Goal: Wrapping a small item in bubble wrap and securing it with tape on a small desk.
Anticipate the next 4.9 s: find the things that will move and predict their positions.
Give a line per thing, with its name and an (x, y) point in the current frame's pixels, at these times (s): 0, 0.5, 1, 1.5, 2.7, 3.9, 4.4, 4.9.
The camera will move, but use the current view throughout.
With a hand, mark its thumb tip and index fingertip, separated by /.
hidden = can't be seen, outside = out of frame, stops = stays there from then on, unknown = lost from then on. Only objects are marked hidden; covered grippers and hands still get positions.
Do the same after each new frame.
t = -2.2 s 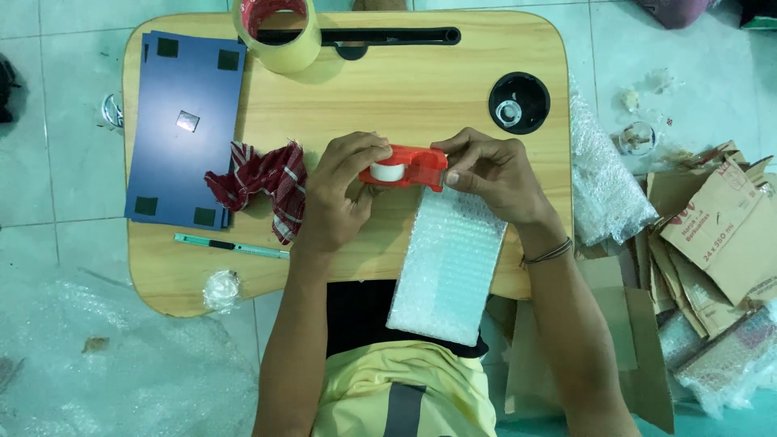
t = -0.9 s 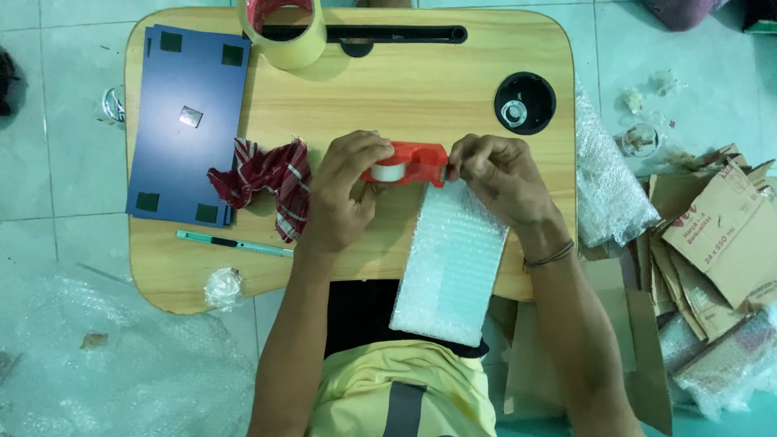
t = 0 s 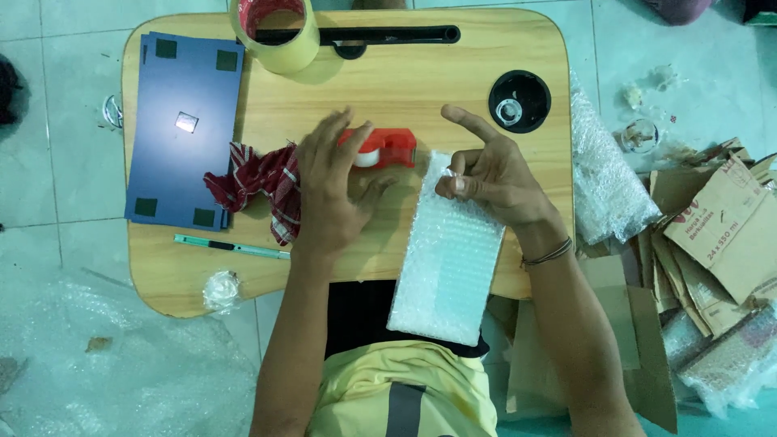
red tape dispenser: (378, 148) (377, 171) stops
bubble-wrapped flat item: (447, 255) (447, 255) (449, 253) (454, 257) (468, 276) (438, 275) (452, 274) (446, 278)
left hand: (398, 179)/(374, 129) (447, 184)/(437, 186) (417, 149)/(419, 137) (452, 148)/(467, 125) (509, 247)/(539, 229) (501, 238)/(506, 244) (507, 227)/(513, 212) (503, 222)/(504, 219)
right hand: (450, 189)/(447, 112) (459, 190)/(452, 106) (497, 196)/(521, 180) (507, 200)/(518, 187) (503, 235)/(512, 208) (507, 224)/(510, 205) (507, 227)/(514, 211) (504, 233)/(533, 217)

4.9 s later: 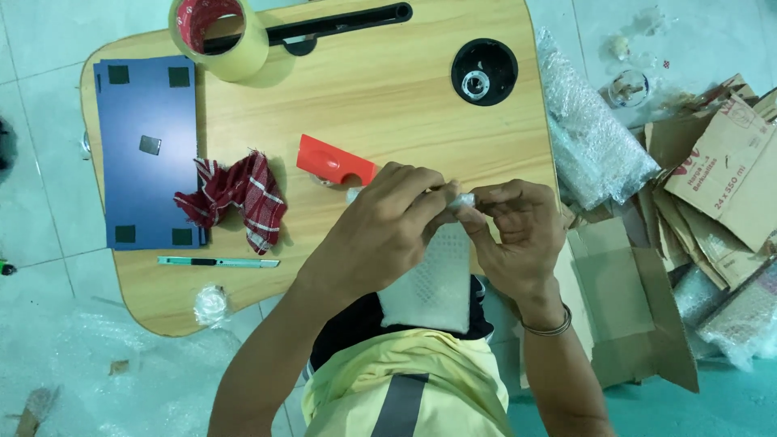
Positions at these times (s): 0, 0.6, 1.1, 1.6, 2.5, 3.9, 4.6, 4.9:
bubble-wrapped flat item: (425, 262) (424, 260) (423, 259) (473, 211) (422, 217) (428, 204) stops
brown cardboard sheet: (601, 285) (601, 285) (601, 285) (601, 285) (601, 285) (631, 286) (645, 277) (661, 278)
left hand: (452, 200)/(454, 196) (445, 219)/(446, 201) (423, 241)/(417, 177) (413, 301)/(376, 231) (376, 302)/(363, 211) (581, 252)/(577, 219) (599, 258)/(601, 242) (658, 329)/(666, 288)
right hand: (468, 210)/(496, 188) (462, 218)/(487, 190) (459, 209)/(475, 177) (566, 170)/(597, 155) (510, 217)/(521, 210) (696, 306)/(724, 346) (661, 302)/(656, 323) (686, 284)/(652, 287)

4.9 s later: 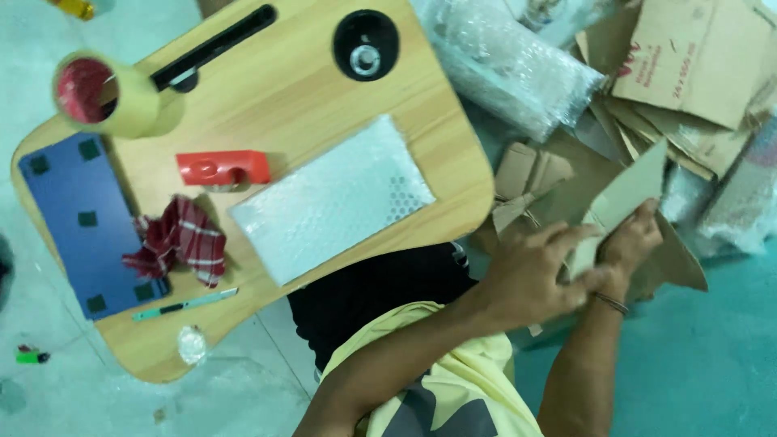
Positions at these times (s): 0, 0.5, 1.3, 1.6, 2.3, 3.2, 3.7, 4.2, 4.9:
bubble-wrapped flat item: (333, 200) (312, 232) (308, 344) (313, 310) (317, 249) (324, 260) (331, 269) (324, 274) (325, 273)
brown cardboard sheet: (619, 206) (442, 152) (316, 147) (262, 215) (189, 244) (215, 249) (237, 248) (218, 258) (203, 263)
left hand: (593, 270)/(595, 226) (351, 274)/(315, 209) (314, 389)/(294, 322) (318, 367)/(300, 288) (328, 293)/(307, 234) (328, 282)/(311, 240) (325, 279)/(318, 260) (274, 266)/(273, 243) (257, 265)/(267, 253)
right hand: (656, 201)/(626, 213) (568, 112)/(550, 127) (431, 48)/(438, 72) (383, 126)/(390, 150) (350, 192)/(346, 178) (374, 302)/(338, 215) (362, 275)/(336, 239) (345, 274)/(338, 257) (368, 240)/(342, 235)

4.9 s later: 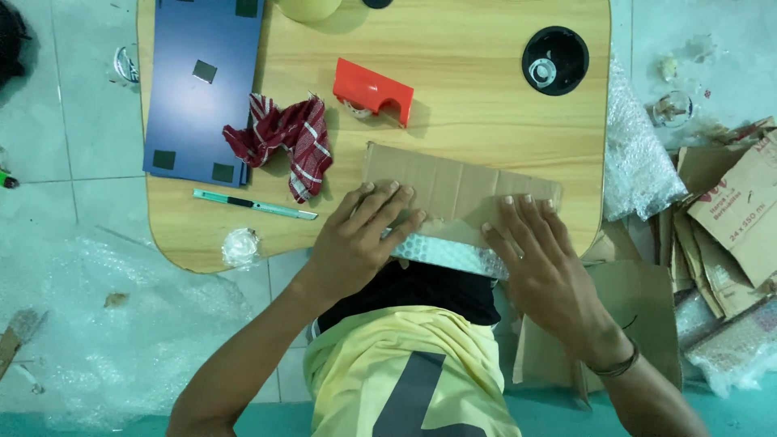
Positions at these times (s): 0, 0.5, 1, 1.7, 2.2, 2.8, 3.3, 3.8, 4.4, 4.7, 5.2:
bubble-wrapped flat item: (449, 252) (447, 245) (461, 220) (471, 188) (473, 169) (451, 153) (455, 172) (473, 254) (463, 248) (470, 248) (470, 248)
brown cardboard sheet: (459, 197) (459, 191) (462, 183) (471, 180) (473, 179) (453, 170) (459, 185) (482, 202) (481, 193) stops
large roll of packing tape: (308, 7) (308, 7) (308, 7) (308, 7) (308, 7) (308, 7) (312, 13) (359, 109) (395, 158) (434, 152) (439, 158)
left hand: (401, 216)/(425, 210) (393, 207)/(427, 198) (410, 205)/(426, 181) (407, 186)/(417, 173) (400, 168)/(411, 156) (383, 98)/(389, 55) (308, 36)/(304, 16) (352, 160)/(334, 129) (385, 193)/(386, 178) (409, 176)/(422, 152) (435, 210)/(439, 173)
right hand: (506, 241)/(488, 226) (516, 265)/(485, 221) (525, 254)/(511, 195) (518, 198)/(527, 176) (502, 189)/(508, 142) (469, 172)/(484, 139) (483, 183)/(484, 156) (478, 234)/(470, 226) (460, 284)/(483, 218) (455, 218)/(464, 193) (464, 199)/(459, 195)

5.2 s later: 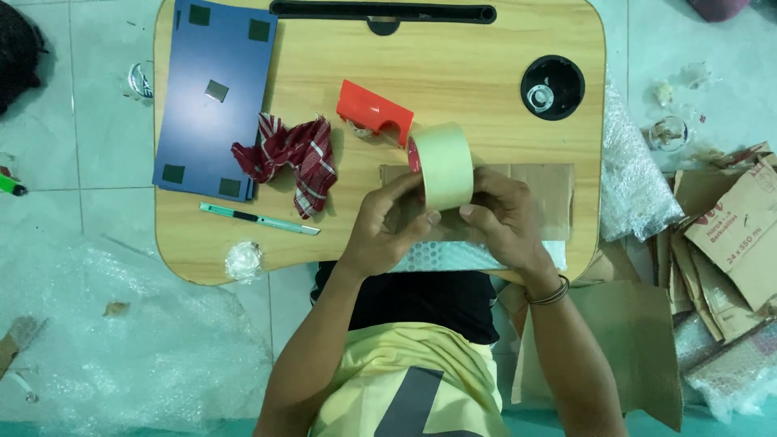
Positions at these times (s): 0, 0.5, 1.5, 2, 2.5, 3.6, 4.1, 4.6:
large roll of packing tape: (441, 166) (453, 175) (471, 184) (469, 190) (444, 201) (396, 234) (394, 251) (390, 249)
left hand: (434, 216)/(440, 181) (433, 216)/(442, 210) (426, 223)/(450, 219) (422, 236)/(447, 221) (436, 249)/(433, 229) (414, 282)/(399, 254) (412, 274)/(401, 242) (406, 285)/(403, 240)
right hand: (464, 207)/(458, 203) (463, 211)/(468, 184) (487, 191)/(507, 150) (497, 184)/(498, 176) (475, 169)/(476, 166) (412, 159)/(407, 155) (403, 167)/(401, 169) (394, 177)/(405, 173)

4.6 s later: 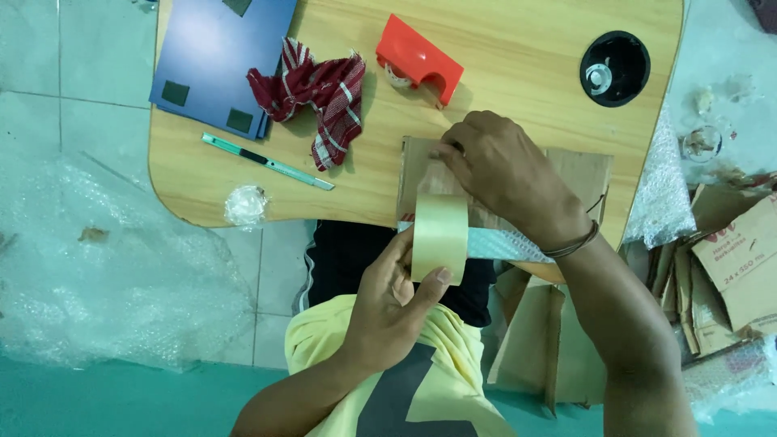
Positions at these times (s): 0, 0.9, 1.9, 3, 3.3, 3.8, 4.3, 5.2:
bubble-wrapped flat item: (498, 244) (498, 244) (498, 244) (498, 244) (498, 244) (489, 251) (487, 251) (464, 248)
large roll of packing tape: (439, 239) (446, 239) (448, 236) (441, 267) (444, 273) (431, 301) (431, 300) (430, 292)
left hand: (446, 279)/(444, 226) (446, 279)/(442, 225) (458, 276)/(450, 250) (456, 304)/(453, 287) (451, 322)/(467, 308) (436, 326)/(447, 305) (438, 337)/(443, 318) (436, 329)/(444, 318)
right hand: (441, 150)/(451, 147) (436, 163)/(428, 152) (428, 173)/(430, 154) (418, 207)/(430, 148) (432, 175)/(423, 149) (428, 176)/(426, 151) (428, 183)/(426, 149) (447, 267)/(437, 151)

